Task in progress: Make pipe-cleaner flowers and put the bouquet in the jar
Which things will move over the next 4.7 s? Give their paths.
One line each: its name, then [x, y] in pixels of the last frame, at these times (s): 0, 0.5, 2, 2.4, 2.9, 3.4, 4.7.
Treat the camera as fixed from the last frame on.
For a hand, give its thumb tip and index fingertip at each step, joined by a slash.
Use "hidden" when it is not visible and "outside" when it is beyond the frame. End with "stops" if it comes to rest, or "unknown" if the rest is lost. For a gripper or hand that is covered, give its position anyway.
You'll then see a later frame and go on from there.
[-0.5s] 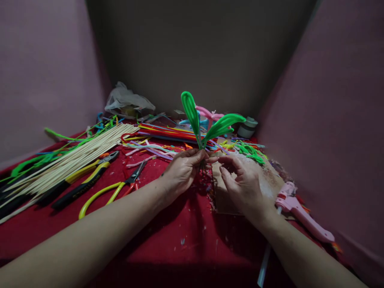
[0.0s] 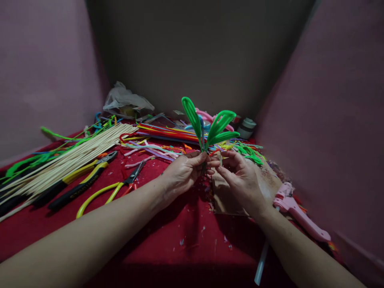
pipe-cleaner flower bouquet: [208, 130] [209, 130] [213, 132] [213, 132] [210, 131] [205, 129] [235, 147]
left hand: [208, 154]/[213, 157] [209, 154]/[214, 156] [213, 158]/[216, 164] [213, 157]/[217, 163] [211, 156]/[214, 160] [208, 153]/[209, 157] [221, 171]/[218, 179]
right hand: [218, 166]/[220, 156] [215, 170]/[220, 150] [217, 173]/[216, 167] [215, 171]/[219, 158] [217, 167]/[214, 166] [220, 168]/[216, 173] [221, 166]/[220, 171]

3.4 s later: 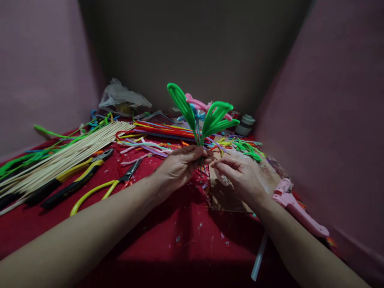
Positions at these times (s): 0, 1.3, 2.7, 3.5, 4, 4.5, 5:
pipe-cleaner flower bouquet: [201, 124] [232, 142] [239, 142] [240, 141] [239, 137] [241, 143] [239, 144]
left hand: [205, 150]/[206, 154] [218, 168]/[215, 176] [218, 163]/[215, 176] [219, 165]/[214, 175] [220, 159]/[220, 173] [220, 170]/[218, 156] [218, 167]/[221, 164]

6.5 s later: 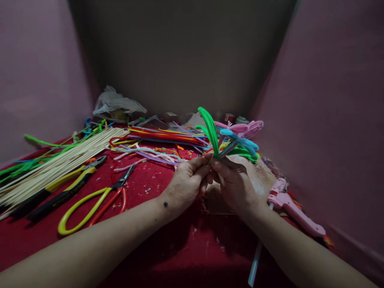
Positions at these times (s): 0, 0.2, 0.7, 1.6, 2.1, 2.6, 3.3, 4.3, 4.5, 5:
pipe-cleaner flower bouquet: [229, 142] [226, 141] [225, 142] [227, 143] [223, 141] [230, 144] [220, 138] [223, 140] [219, 138] [222, 140]
left hand: [213, 166]/[214, 176] [213, 166]/[214, 173] [212, 165]/[211, 174] [214, 167]/[213, 176] [212, 163]/[207, 170] [212, 170]/[213, 178] [210, 165]/[209, 175] [211, 168]/[209, 181] [210, 164]/[212, 177] [206, 167]/[210, 180]
right hand: [213, 161]/[208, 164] [213, 161]/[210, 172] [212, 162]/[216, 162] [218, 166]/[214, 161] [210, 166]/[211, 159] [213, 173]/[216, 173] [210, 166]/[213, 168] [209, 170]/[207, 166] [209, 172]/[205, 163] [213, 168]/[210, 169]

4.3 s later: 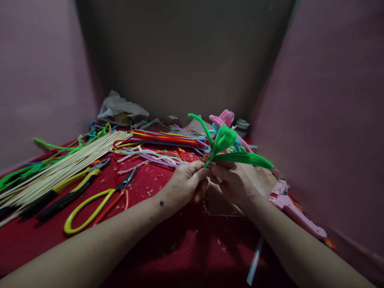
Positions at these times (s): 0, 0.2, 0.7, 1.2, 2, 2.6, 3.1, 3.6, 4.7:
left hand: [212, 170]/[210, 182] [211, 166]/[213, 178] [207, 169]/[211, 181] [209, 175]/[211, 190] [212, 179]/[209, 184] [211, 167]/[208, 181] [209, 172]/[213, 186] [214, 174]/[212, 187] [211, 174]/[216, 187]
right hand: [210, 172]/[208, 168] [210, 174]/[206, 165] [214, 169]/[211, 171] [215, 175]/[208, 171] [211, 168]/[210, 171] [213, 166]/[211, 165] [214, 169]/[212, 177] unknown

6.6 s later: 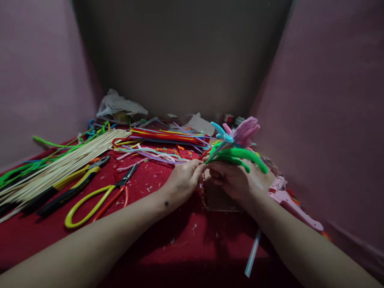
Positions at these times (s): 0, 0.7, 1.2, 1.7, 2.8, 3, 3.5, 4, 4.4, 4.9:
pipe-cleaner flower bouquet: [224, 146] [217, 140] [223, 141] [218, 141] [221, 140] [221, 140] [226, 146] [224, 142] [224, 141] [223, 145]
left hand: [209, 168]/[207, 177] [209, 163]/[206, 176] [207, 168]/[209, 179] [209, 167]/[207, 181] [206, 163]/[209, 175] [206, 164]/[209, 175] [208, 169]/[211, 184] [210, 170]/[211, 184] [213, 166]/[211, 181] [215, 172]/[216, 183]
right hand: [210, 165]/[215, 168] [214, 167]/[215, 167] [213, 166]/[206, 162] [208, 166]/[203, 168] [214, 177]/[210, 161] [215, 176]/[211, 161] [211, 169]/[209, 175] [208, 164]/[208, 169] [213, 165]/[220, 174] [213, 166]/[214, 171]

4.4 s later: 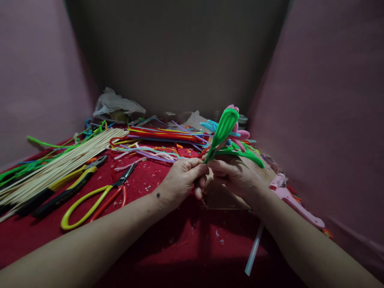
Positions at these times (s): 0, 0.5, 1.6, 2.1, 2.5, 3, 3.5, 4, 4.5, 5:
pipe-cleaner flower bouquet: [223, 138] [222, 142] [219, 142] [219, 129] [213, 135] [222, 136] [218, 136] [214, 134] [220, 132] [220, 134]
small tape roll: hidden hidden hidden hidden [218, 163] [219, 164] [221, 164] [215, 167] [223, 162] [225, 169]
left hand: [211, 164]/[210, 179] [213, 170]/[214, 181] [212, 169]/[212, 178] [207, 149]/[207, 158] [199, 159]/[205, 161] [214, 163]/[212, 174] [208, 156]/[208, 164] [203, 159]/[203, 158] [209, 153]/[211, 163] [208, 152]/[212, 164]

